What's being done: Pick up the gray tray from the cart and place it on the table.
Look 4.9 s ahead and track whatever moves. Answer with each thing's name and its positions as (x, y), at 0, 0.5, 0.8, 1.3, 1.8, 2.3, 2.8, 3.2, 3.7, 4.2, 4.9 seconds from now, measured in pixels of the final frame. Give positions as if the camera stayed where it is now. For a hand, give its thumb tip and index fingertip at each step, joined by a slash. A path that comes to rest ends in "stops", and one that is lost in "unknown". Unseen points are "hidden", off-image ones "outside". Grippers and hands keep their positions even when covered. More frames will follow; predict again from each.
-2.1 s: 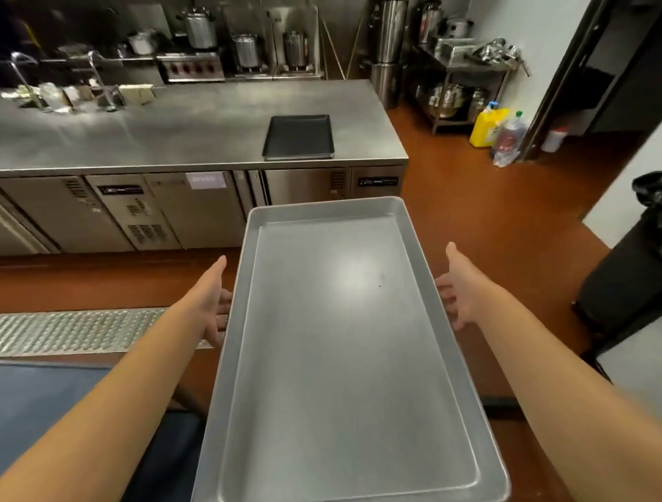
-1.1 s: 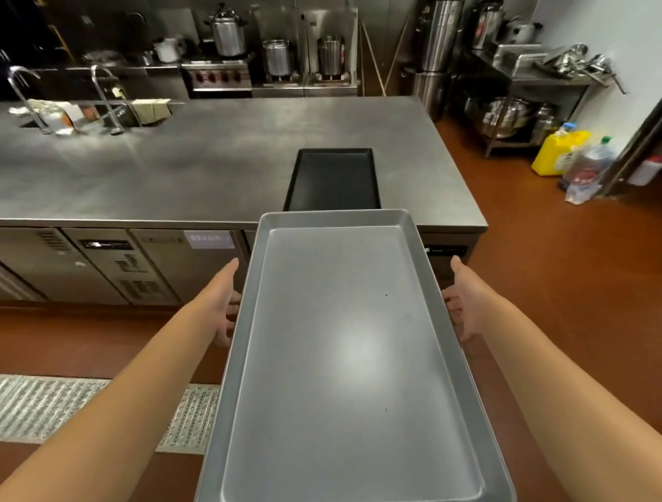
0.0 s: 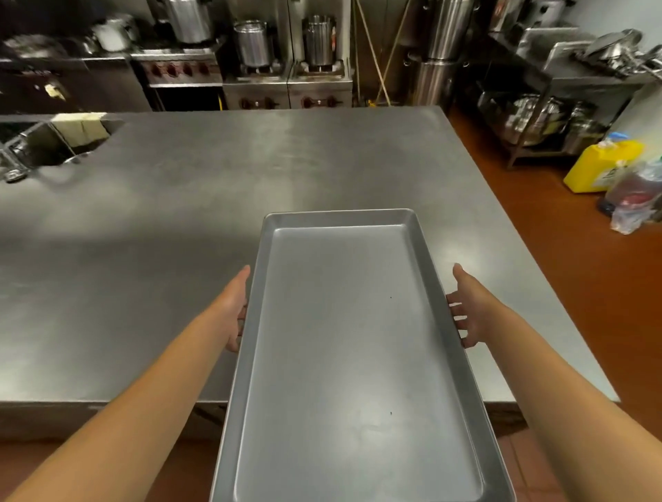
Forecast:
gray metal tray: (350, 336) (352, 303) (353, 289) (345, 282) (343, 296) (341, 297) (343, 287) (341, 285) (341, 282) (342, 283) (343, 290)
left hand: (258, 266)/(275, 308) (279, 237)/(293, 270) (286, 234)/(299, 263) (281, 232)/(292, 256) (271, 252)/(269, 280) (265, 261)/(264, 288) (272, 248)/(271, 280) (273, 245)/(272, 273) (273, 244)/(272, 260) (308, 346)/(299, 337) (293, 403)/(290, 396)
right hand: (451, 267)/(438, 304) (431, 243)/(423, 278) (429, 234)/(423, 268) (415, 232)/(413, 268) (410, 234)/(414, 266) (408, 231)/(410, 270) (408, 233)/(411, 270) (416, 237)/(414, 264) (425, 243)/(415, 265) (375, 351)/(383, 343) (402, 396)/(397, 394)

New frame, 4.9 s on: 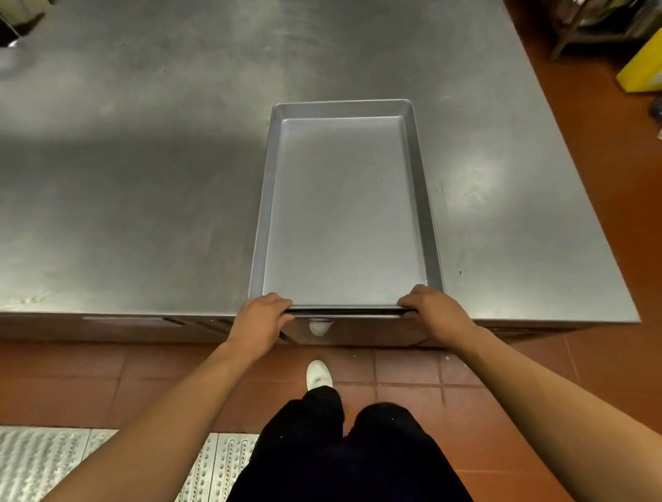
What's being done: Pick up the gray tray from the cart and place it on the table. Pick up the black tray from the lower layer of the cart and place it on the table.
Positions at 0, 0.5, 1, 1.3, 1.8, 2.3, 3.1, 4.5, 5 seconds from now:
left hand: (289, 318)/(286, 311) (278, 312)/(281, 313) (272, 310)/(278, 313) (268, 315)/(278, 316) (264, 317)/(276, 317) (307, 318)/(286, 297) (264, 357)/(198, 293) unknown
right hand: (406, 314)/(400, 311) (417, 313)/(412, 318) (420, 312)/(410, 320) (421, 310)/(404, 307) (418, 310)/(407, 314) (392, 315)/(401, 292) (325, 336)/(334, 274) unknown

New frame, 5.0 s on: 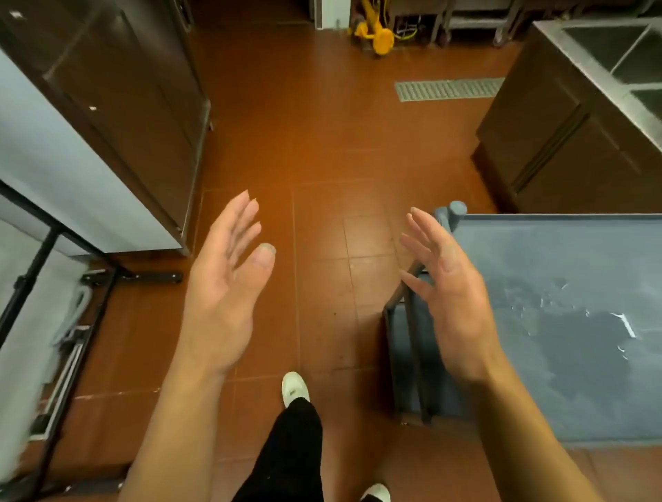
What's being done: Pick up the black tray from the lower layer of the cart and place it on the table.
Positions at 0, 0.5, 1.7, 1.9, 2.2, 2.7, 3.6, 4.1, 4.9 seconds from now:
left hand: (271, 242)/(246, 188) (246, 56)/(244, 60) outside outside outside outside outside outside (549, 222)/(549, 231)
right hand: (439, 244)/(417, 206) (353, 78)/(355, 83) outside outside outside outside outside outside (544, 236)/(546, 240)

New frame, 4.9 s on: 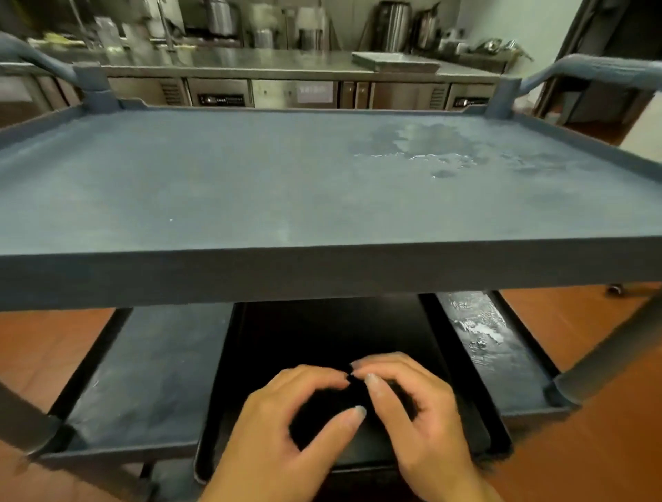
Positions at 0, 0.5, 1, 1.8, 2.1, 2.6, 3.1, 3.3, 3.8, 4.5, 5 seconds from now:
black baking tray: (341, 347) (341, 347) (341, 347) (341, 347) (341, 347) (341, 347) (337, 331) (340, 329) (342, 331) (342, 328) (339, 326)
left hand: (361, 413)/(360, 385) (345, 406)/(337, 407) (368, 439)/(353, 442) (360, 425)/(314, 365) (360, 428)/(313, 366) (374, 447)/(308, 364) (271, 326)/(244, 311) (245, 333)/(229, 324) (234, 333)/(222, 324) (232, 331)/(228, 327) (230, 323)/(226, 320)
right hand: (374, 370)/(356, 374) (340, 412)/(345, 412) (355, 455)/(365, 451) (366, 430)/(384, 359) (366, 430)/(385, 360) (367, 431)/(384, 362) (425, 329)/(451, 309) (438, 332)/(451, 337) (454, 329)/(459, 328) stops

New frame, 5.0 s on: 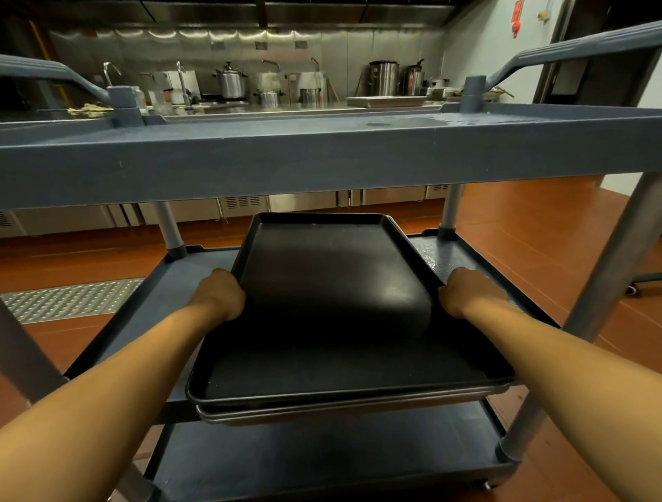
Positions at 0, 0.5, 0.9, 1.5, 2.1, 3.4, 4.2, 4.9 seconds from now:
black baking tray: (336, 288) (333, 290) (346, 285) (378, 357) hidden hidden outside outside
left hand: (235, 292)/(231, 291) (228, 286)/(227, 293) (230, 283)/(229, 291) (169, 299)/(161, 325) unknown
right hand: (448, 290)/(454, 291) (447, 288)/(452, 294) (464, 277)/(469, 291) (554, 272)/(571, 299) unknown

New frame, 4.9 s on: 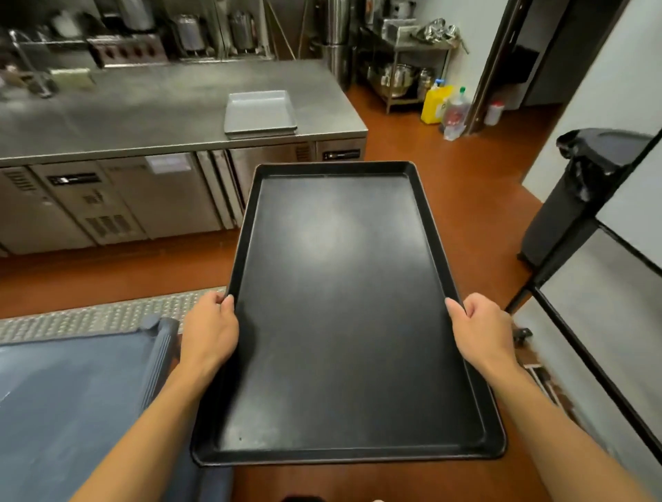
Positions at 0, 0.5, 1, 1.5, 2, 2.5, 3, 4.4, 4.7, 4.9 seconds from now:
black baking tray: (341, 295) (263, 179) (235, 129) (243, 109) (249, 102) (255, 105) stops
left hand: (228, 297)/(229, 308) (180, 194)/(184, 204) (168, 136)/(173, 145) (191, 113)/(195, 121) (208, 102)/(209, 109) (217, 106)/(218, 110) (222, 107)/(223, 112) (224, 112)/(221, 114) stops
right hand: (451, 299)/(463, 323) (334, 164)/(342, 171) (289, 120)/(294, 126) (287, 104)/(291, 108) (288, 101)/(290, 104) (292, 105)/(294, 109) stops

